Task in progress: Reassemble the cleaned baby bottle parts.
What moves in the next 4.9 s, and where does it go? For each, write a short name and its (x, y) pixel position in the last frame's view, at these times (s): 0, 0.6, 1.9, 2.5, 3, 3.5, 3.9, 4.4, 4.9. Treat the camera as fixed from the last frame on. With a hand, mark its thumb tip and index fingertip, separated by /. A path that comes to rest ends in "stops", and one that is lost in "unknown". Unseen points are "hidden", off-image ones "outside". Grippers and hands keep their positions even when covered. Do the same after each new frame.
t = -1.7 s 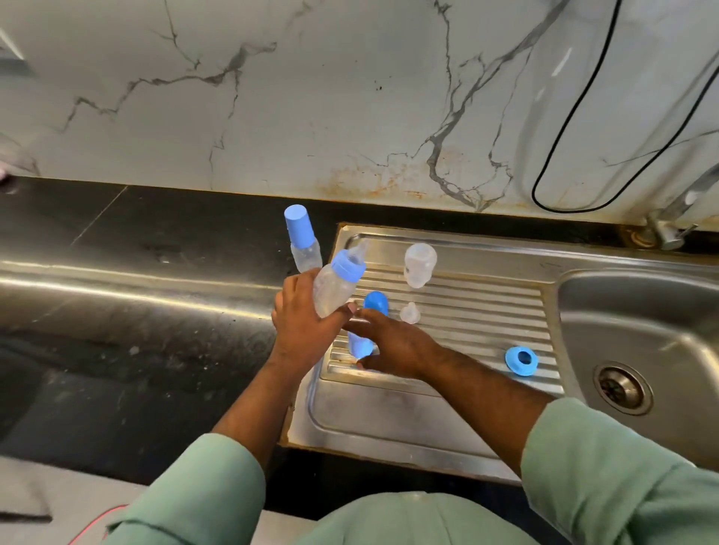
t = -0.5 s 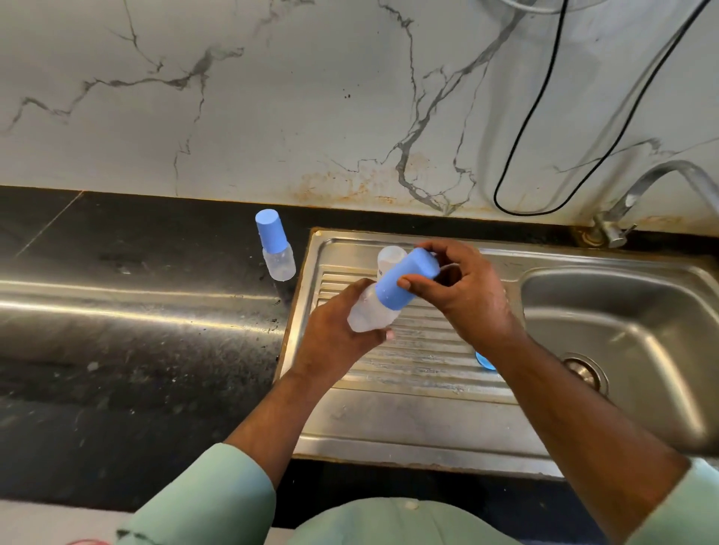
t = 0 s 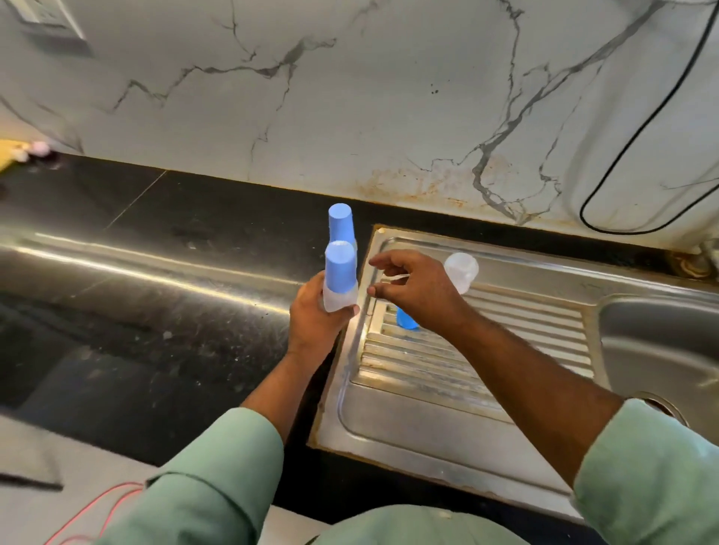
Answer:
clear baby bottle with light blue collar: (340, 294) (329, 280) stops
light blue bottle cap: (340, 264) (325, 250) stops
blue screw ring: hidden hidden (572, 375) (551, 337) (519, 330) (509, 336) (512, 338) (486, 351) (476, 341)
clear silicone nipple: hidden hidden (470, 336) (473, 323) (488, 328) (479, 335) (477, 336) (458, 351) (450, 339)
left hand: (360, 302)/(341, 278) (342, 291)/(325, 266) (482, 346)/(480, 337) (486, 313)/(472, 315) (491, 315)/(485, 320) (483, 320)/(469, 302) (468, 331)/(477, 343) (455, 339)/(463, 349) (439, 331)/(444, 328)
right hand: (366, 283)/(369, 256) (358, 277)/(359, 264) (549, 388)/(537, 358) (509, 352)/(519, 315) (484, 344)/(499, 304) (477, 356)/(482, 315) (489, 322)/(489, 317) (468, 337)/(468, 329) (458, 329)/(449, 318)

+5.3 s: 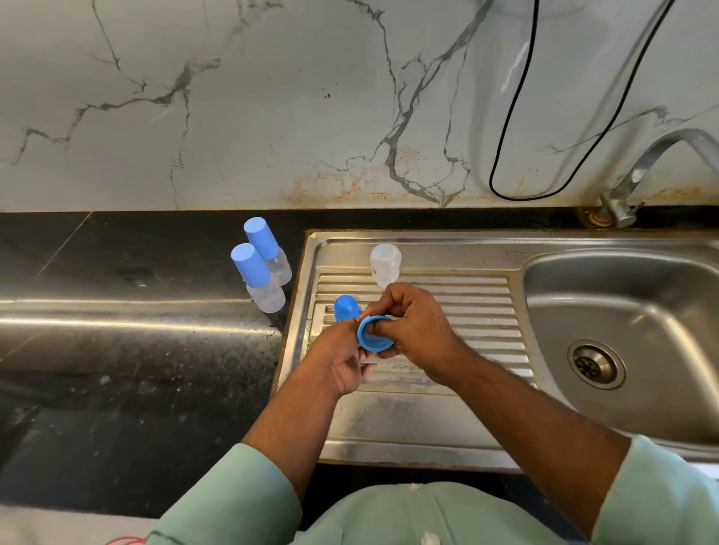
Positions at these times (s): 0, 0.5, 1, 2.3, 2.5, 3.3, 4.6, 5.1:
blue screw ring: (376, 334) (376, 334) (397, 315) (411, 289) (413, 296) (401, 290) (333, 295) (385, 296)
clear silicone nipple: (375, 334) (375, 334) (397, 314) (430, 287) (433, 297) (422, 288) (340, 281) hidden
small clear bottle body: (385, 264) (385, 264) (385, 264) (377, 295) (375, 300) (382, 308) (325, 312) (374, 306)
dark blue domed cap: (347, 308) (347, 308) (347, 308) (347, 308) (347, 308) hidden (370, 261) (397, 280)
left hand: (370, 326)/(380, 330) (383, 334)/(384, 332) (382, 312)/(389, 316) (372, 273)/(376, 289) (376, 291)/(366, 285) (397, 326)/(393, 281) (349, 323)/(328, 290) (402, 321)/(387, 276)
right hand: (367, 324)/(371, 316) (364, 330)/(366, 319) (389, 320)/(391, 297) (411, 304)/(405, 272) (410, 309)/(408, 278) (391, 303)/(398, 280) (368, 270)/(367, 243) (403, 299)/(385, 259)

